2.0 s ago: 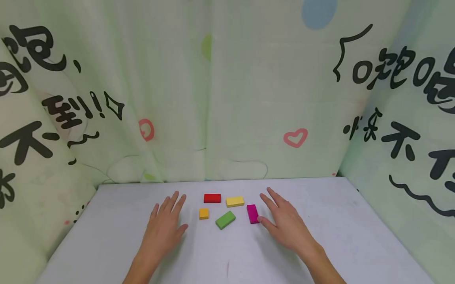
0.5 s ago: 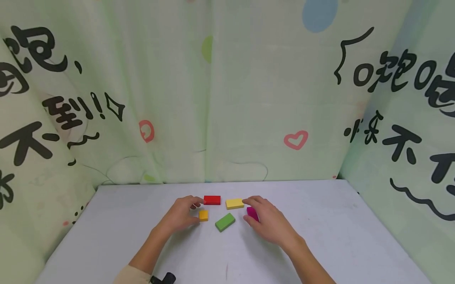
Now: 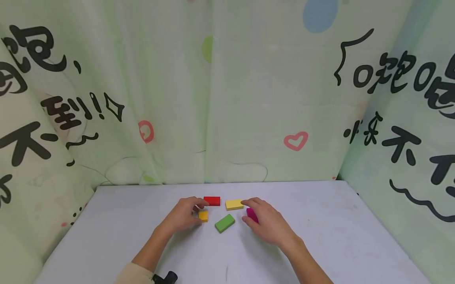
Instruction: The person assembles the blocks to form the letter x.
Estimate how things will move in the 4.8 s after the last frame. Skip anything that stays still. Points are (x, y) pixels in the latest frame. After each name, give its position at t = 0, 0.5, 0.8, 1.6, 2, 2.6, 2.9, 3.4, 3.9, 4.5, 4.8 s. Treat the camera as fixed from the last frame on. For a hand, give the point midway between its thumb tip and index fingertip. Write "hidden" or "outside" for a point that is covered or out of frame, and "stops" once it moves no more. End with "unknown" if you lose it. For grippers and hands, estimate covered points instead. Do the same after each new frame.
small orange square block: (203, 216) (203, 216) (203, 216) (202, 217) (202, 219) (204, 223) (207, 226) (213, 235) (218, 239) (223, 245) (226, 248)
left hand: (212, 213) (213, 215) (214, 216) (213, 217) (213, 219) (215, 223) (218, 226) (225, 234) (228, 239) (233, 245) (236, 249)
right hand: (248, 210) (248, 210) (247, 211) (245, 212) (244, 212) (241, 214) (240, 216) (238, 217) (236, 218) stops

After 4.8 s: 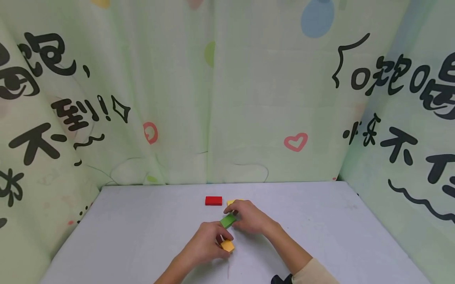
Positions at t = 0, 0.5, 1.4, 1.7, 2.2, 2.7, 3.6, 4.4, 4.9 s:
left hand: (237, 247) (241, 252) (242, 253) (243, 253) (242, 253) (233, 254) (235, 268) (236, 276) (236, 275)

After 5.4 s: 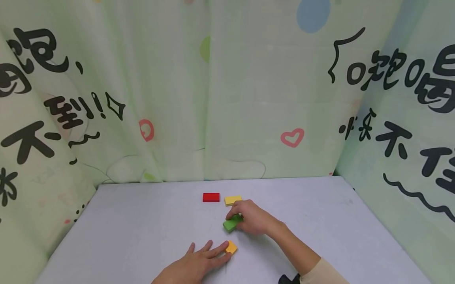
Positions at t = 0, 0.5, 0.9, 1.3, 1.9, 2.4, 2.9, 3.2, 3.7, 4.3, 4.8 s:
green rectangular block: (232, 223) (237, 227) (238, 230) (239, 233) (240, 236) stops
right hand: (237, 222) (241, 225) (244, 227) (243, 231) (244, 236) stops

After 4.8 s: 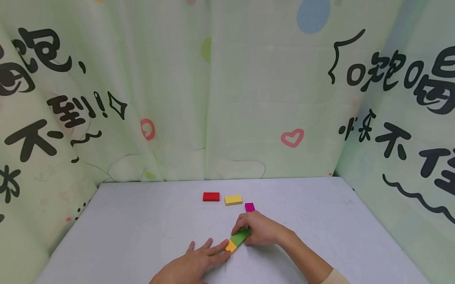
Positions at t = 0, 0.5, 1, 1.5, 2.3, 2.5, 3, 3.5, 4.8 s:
right hand: (244, 237) (244, 236) (243, 236) (243, 249) (246, 258) stops

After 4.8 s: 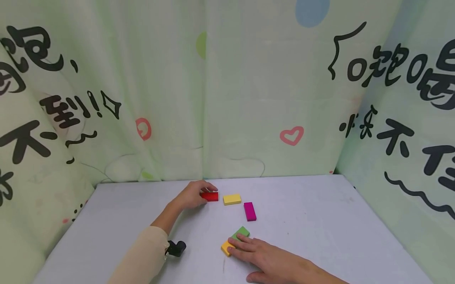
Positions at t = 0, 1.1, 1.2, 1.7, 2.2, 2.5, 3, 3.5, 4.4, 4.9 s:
red rectangular block: (210, 196) (209, 196) (209, 196) (211, 198) (212, 203) (214, 207) (214, 213) (217, 223) (218, 233) (218, 234)
left hand: (220, 195) (219, 195) (219, 195) (221, 196) (222, 202) (224, 206) (224, 213) (226, 222) (226, 231) (226, 233)

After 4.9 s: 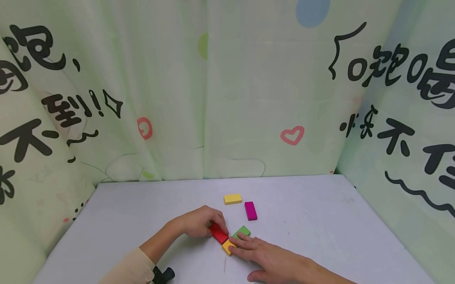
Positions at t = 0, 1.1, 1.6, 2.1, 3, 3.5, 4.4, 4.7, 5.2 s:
left hand: (227, 232) (229, 234) (229, 234) (229, 235) (227, 232) (224, 234) (229, 245) (230, 253) (229, 260)

